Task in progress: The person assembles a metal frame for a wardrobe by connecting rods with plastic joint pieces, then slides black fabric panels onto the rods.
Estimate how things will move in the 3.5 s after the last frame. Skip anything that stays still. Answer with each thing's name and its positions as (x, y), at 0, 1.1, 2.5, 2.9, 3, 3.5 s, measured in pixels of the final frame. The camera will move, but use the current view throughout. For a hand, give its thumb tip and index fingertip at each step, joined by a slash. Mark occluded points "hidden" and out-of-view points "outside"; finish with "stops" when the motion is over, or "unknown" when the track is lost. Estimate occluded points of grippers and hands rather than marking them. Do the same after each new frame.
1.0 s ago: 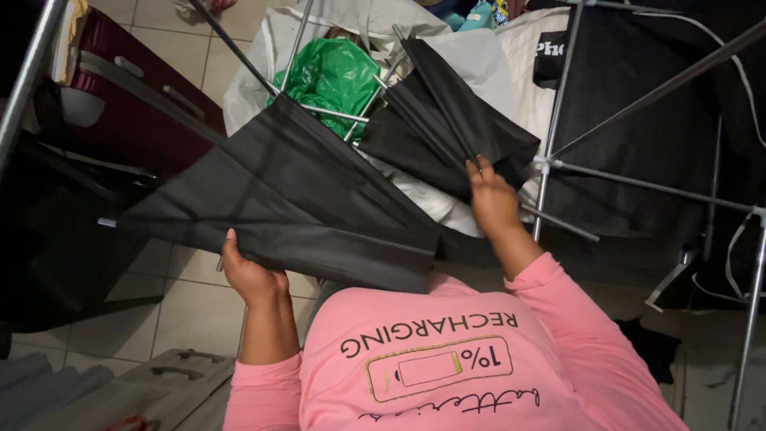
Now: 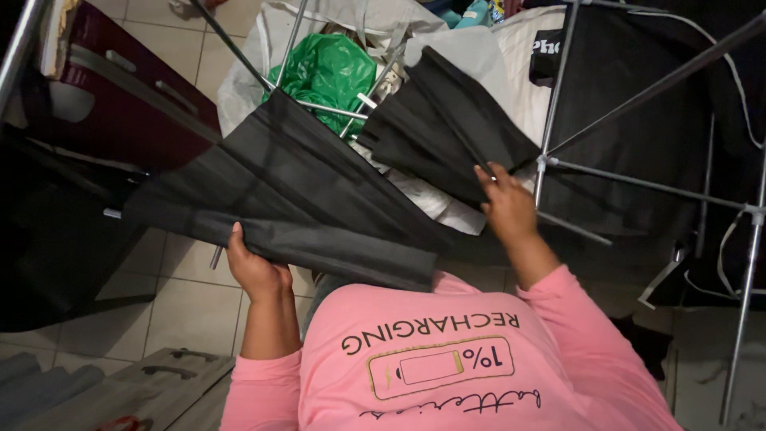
black fabric panel with metal rods: (287, 198) (282, 206) (291, 202) (285, 202) (285, 205) (269, 210)
black fabric panel with metal rods: (449, 129) (435, 131) hidden (702, 123) (683, 97) (495, 51)
left hand: (234, 228)/(240, 212) (239, 233)/(243, 218) (253, 224)/(255, 209) (251, 227)/(251, 211) (253, 230)/(253, 215) (265, 230)/(271, 230)
right hand: (485, 209)/(479, 168) (480, 189)/(473, 163) unknown

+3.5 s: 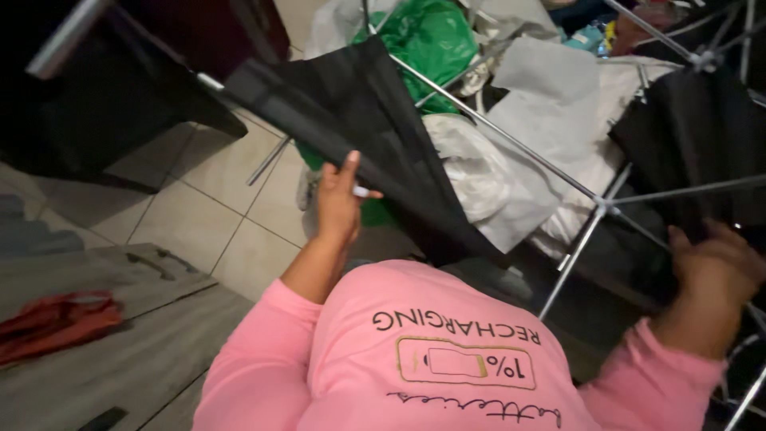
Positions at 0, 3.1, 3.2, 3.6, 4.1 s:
black fabric panel with metal rods: (365, 138) (483, 132) (476, 126) (463, 149) (466, 126)
small white plastic connector: (360, 192) (328, 205) (328, 208) (325, 209) (334, 207)
left hand: (354, 155)/(355, 158) (339, 182)/(334, 195) (337, 184)/(335, 191) (330, 179)/(327, 190) (338, 179)/(340, 190)

